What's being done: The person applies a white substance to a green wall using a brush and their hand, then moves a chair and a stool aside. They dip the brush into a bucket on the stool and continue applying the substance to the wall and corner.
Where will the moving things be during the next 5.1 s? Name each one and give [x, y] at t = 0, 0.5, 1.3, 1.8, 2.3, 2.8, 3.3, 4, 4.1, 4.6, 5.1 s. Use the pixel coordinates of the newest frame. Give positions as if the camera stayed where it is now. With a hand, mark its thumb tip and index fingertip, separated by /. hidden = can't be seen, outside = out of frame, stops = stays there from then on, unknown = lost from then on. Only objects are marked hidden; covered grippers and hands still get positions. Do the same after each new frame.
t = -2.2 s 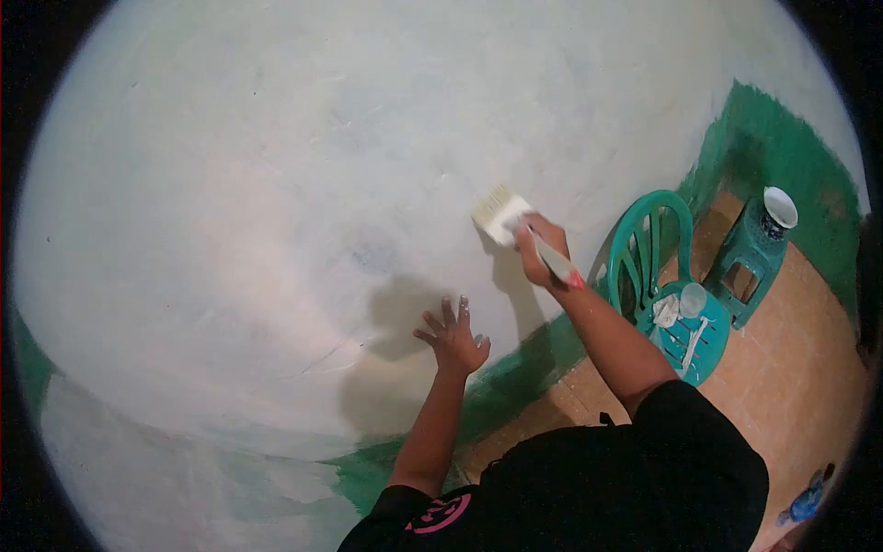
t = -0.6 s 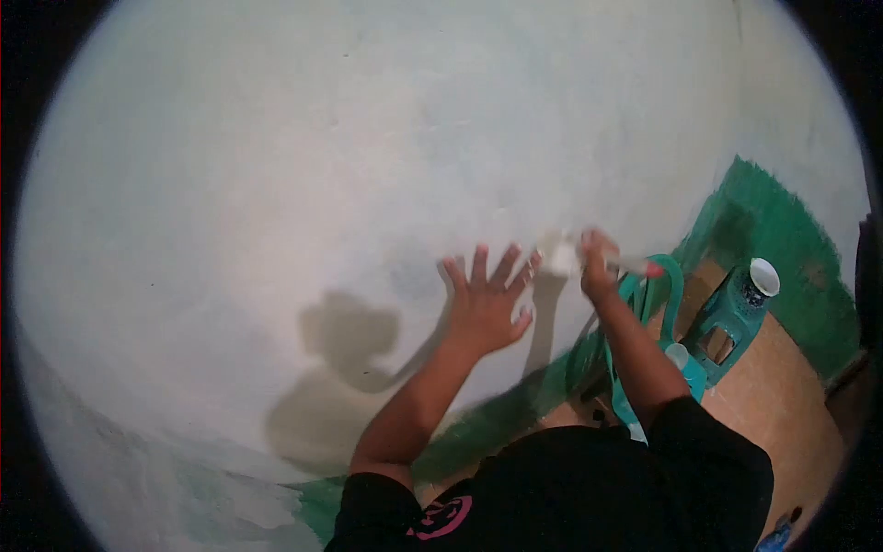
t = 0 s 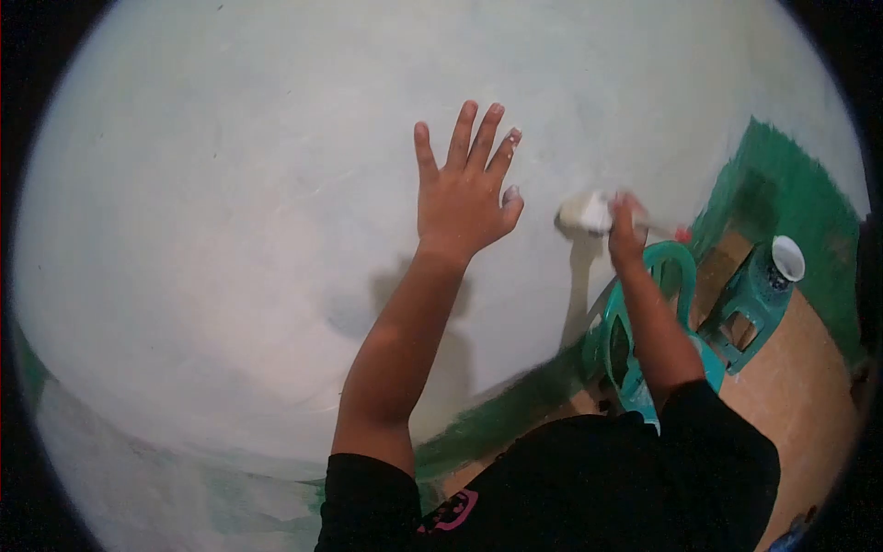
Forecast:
wide paintbrush with red-tipped handle: [621, 221] [622, 228] [642, 150] [624, 240] [652, 134] [622, 59] outside [633, 25] [613, 88] [612, 6] [612, 14]
left hand: [510, 190]/[515, 140] [523, 174]/[525, 127] [532, 165]/[537, 120] [524, 153]/[546, 109] [453, 91]/[458, 26] [434, 110]/[432, 44] [492, 105]/[484, 55] [479, 146]/[465, 102] [475, 145]/[459, 102] [441, 128]/[428, 80] [443, 123]/[434, 73]
right hand: [617, 202]/[609, 209] [621, 212]/[615, 205] [635, 139]/[632, 129] [614, 237]/[613, 227] [636, 131]/[634, 108] [609, 57]/[608, 37] outside [609, 18]/[606, 3] [583, 80]/[581, 57] outside [583, 9]/outside

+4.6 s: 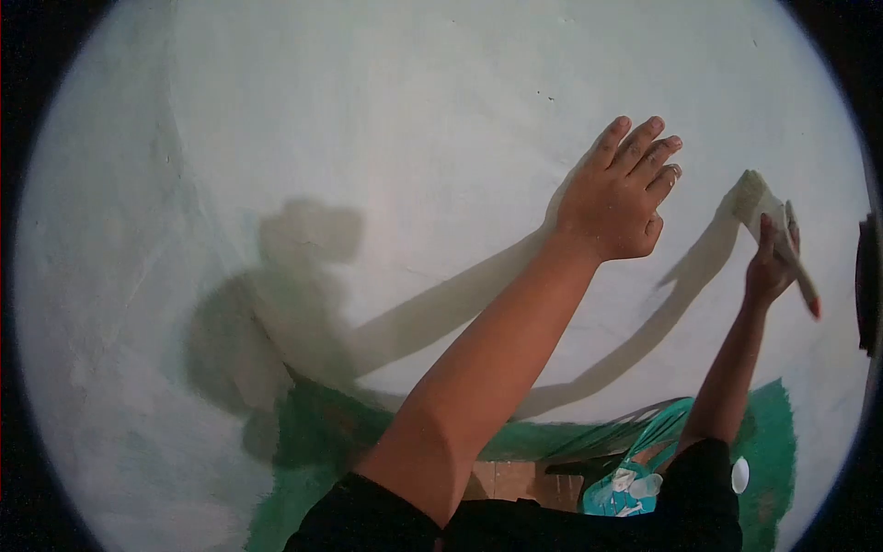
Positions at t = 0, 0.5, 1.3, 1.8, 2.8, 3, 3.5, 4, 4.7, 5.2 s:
wide paintbrush with red-tipped handle: [778, 236] [773, 239] [748, 263] [814, 257] [723, 276] [810, 216] [760, 210] [733, 262] [698, 315] [738, 286]
left hand: [650, 208]/[669, 176] [656, 208]/[676, 177] [664, 212]/[696, 172] [659, 217]/[690, 171] [653, 204]/[667, 144] [650, 200]/[662, 145] [659, 200]/[672, 149] [653, 216]/[656, 161] [640, 230]/[657, 160] [627, 253]/[626, 166]
right hand: [769, 216]/[781, 205] [762, 221]/[772, 208] [746, 245]/[751, 228] [807, 235]/[810, 226] [707, 263]/[712, 245] [802, 193]/[804, 184] [749, 199]/[750, 184] [726, 268]/[731, 230] [694, 324]/[693, 293] [730, 278]/[728, 252]

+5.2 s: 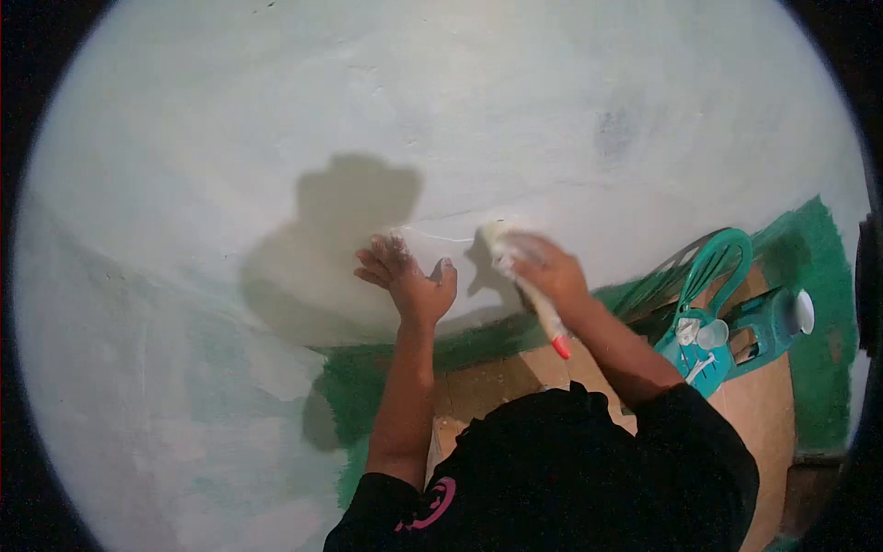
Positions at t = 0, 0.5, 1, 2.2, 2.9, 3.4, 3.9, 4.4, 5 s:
wide paintbrush with red-tipped handle: [524, 282] [586, 248] [601, 248] [611, 265] [652, 233] [642, 256] [621, 276] [623, 254] [659, 197]
left hand: [443, 263]/[391, 231] [476, 247]/[425, 217] [485, 265]/[450, 226] [507, 289]/[487, 241] [520, 282]/[505, 239] [525, 278]/[510, 235] [527, 278]/[509, 232] [534, 278]/[509, 234] [553, 272]/[531, 228]
right hand: [516, 275]/[503, 255] [564, 241]/[576, 226] [572, 236]/[588, 215] [609, 243]/[603, 246] [648, 220]/[646, 218] [633, 239]/[636, 241] [613, 263]/[619, 261] [615, 246]/[622, 241] [655, 188]/[660, 179]

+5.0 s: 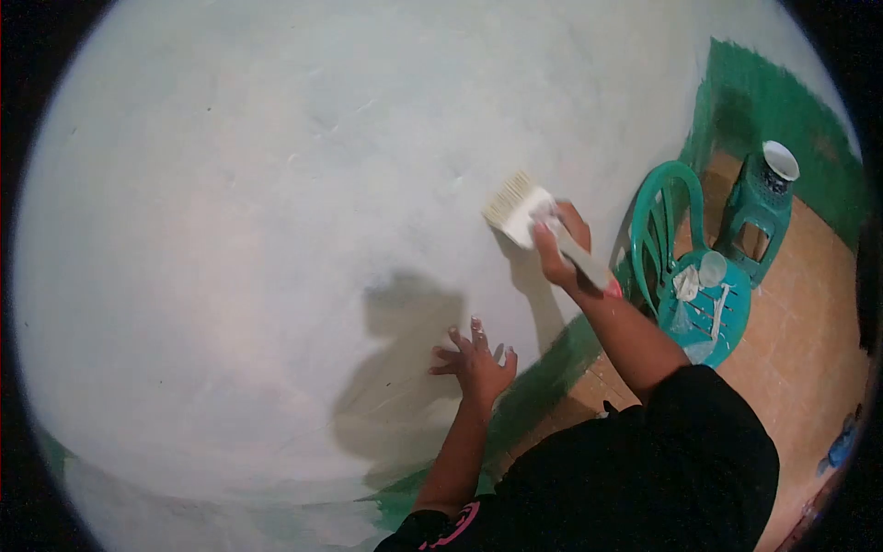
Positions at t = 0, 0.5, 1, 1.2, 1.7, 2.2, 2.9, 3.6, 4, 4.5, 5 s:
wide paintbrush with red-tipped handle: [549, 230] [554, 211] [559, 226] [559, 235] [544, 204] [559, 257] [552, 220] [487, 183] [562, 286] [573, 301] [556, 304]
left hand: [510, 350]/[470, 323] [514, 344]/[474, 318] [520, 337]/[486, 300] [520, 334]/[490, 293] [518, 333]/[491, 294] [517, 336]/[489, 297] [524, 339]/[492, 295] [522, 341]/[491, 297] [524, 342]/[494, 295] [515, 349]/[489, 307] [512, 351]/[488, 313]
right hand: [539, 225]/[540, 211] [538, 201]/[542, 191] [539, 215]/[541, 208] [547, 226]/[547, 213] [527, 193]/[530, 186] [542, 247]/[546, 236] [538, 207]/[539, 201] [458, 179]/[466, 166] [546, 280]/[552, 268] [560, 289]/[562, 282] [546, 300]/[549, 290]

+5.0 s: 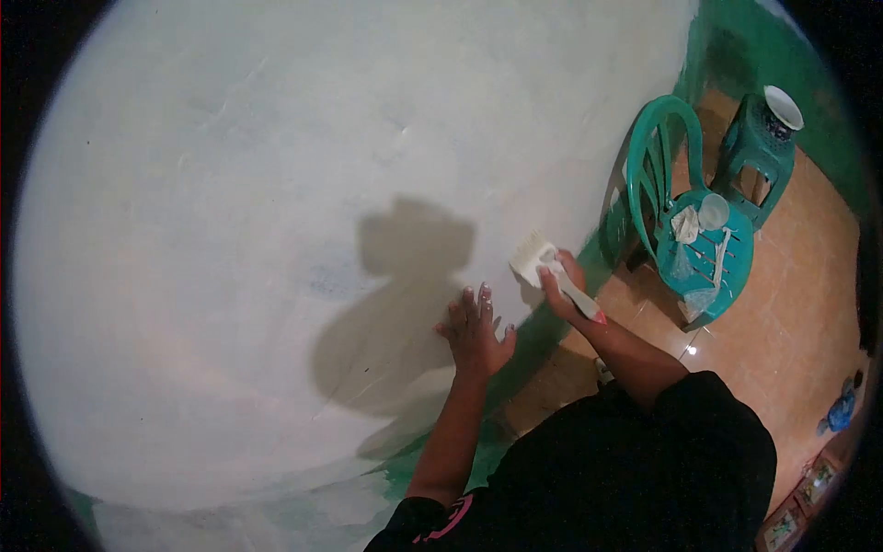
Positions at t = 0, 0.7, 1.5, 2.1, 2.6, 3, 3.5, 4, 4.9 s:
wide paintbrush with red-tipped handle: [556, 275] [521, 321] [416, 423] [374, 441] [321, 470] [273, 482] [320, 495] [362, 474] [270, 473]
left hand: [511, 328]/[480, 289] [448, 375]/[402, 367] [403, 426]/[367, 413] [394, 417]/[349, 422] [400, 421]/[358, 416] [399, 422]/[360, 416] [393, 426]/[356, 420] [407, 427]/[366, 417] [418, 428]/[372, 418]
right hand: [545, 271]/[547, 259] [508, 324]/[511, 314] [410, 431]/[405, 418] [372, 433]/[354, 440] [322, 464]/[309, 469] [281, 475]/[261, 478] [319, 490]/[304, 493] [364, 471]/[351, 476] [288, 476]/[264, 477]

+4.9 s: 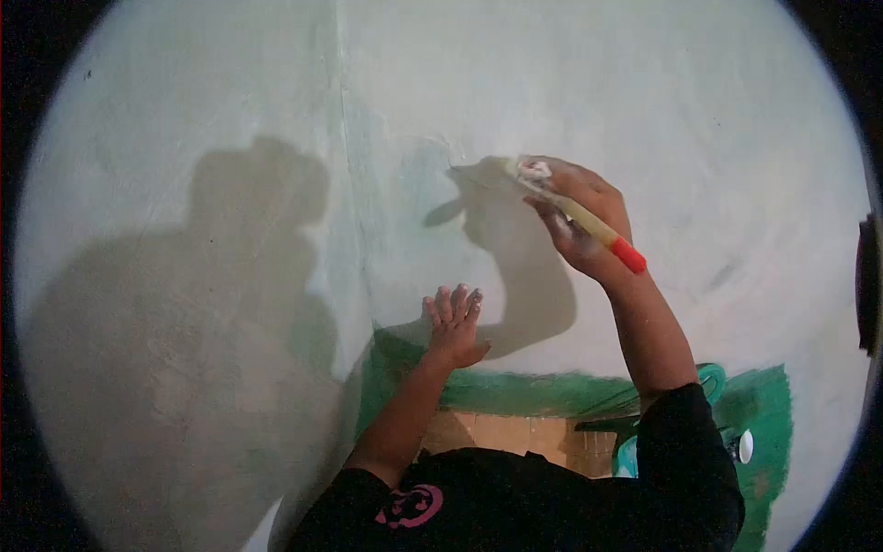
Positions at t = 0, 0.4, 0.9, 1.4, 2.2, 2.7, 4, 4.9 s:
wide paintbrush with red-tipped handle: [570, 208] [482, 319] [618, 309] [739, 325] [645, 345] [710, 296] [669, 321] [647, 356]
right hand: [536, 230]/[522, 192] [505, 321]/[477, 303] [615, 299]/[618, 286] [736, 293]/[746, 286] [637, 341]/[636, 324] [708, 270]/[712, 269] [660, 306]/[673, 298] [647, 336]/[646, 336]

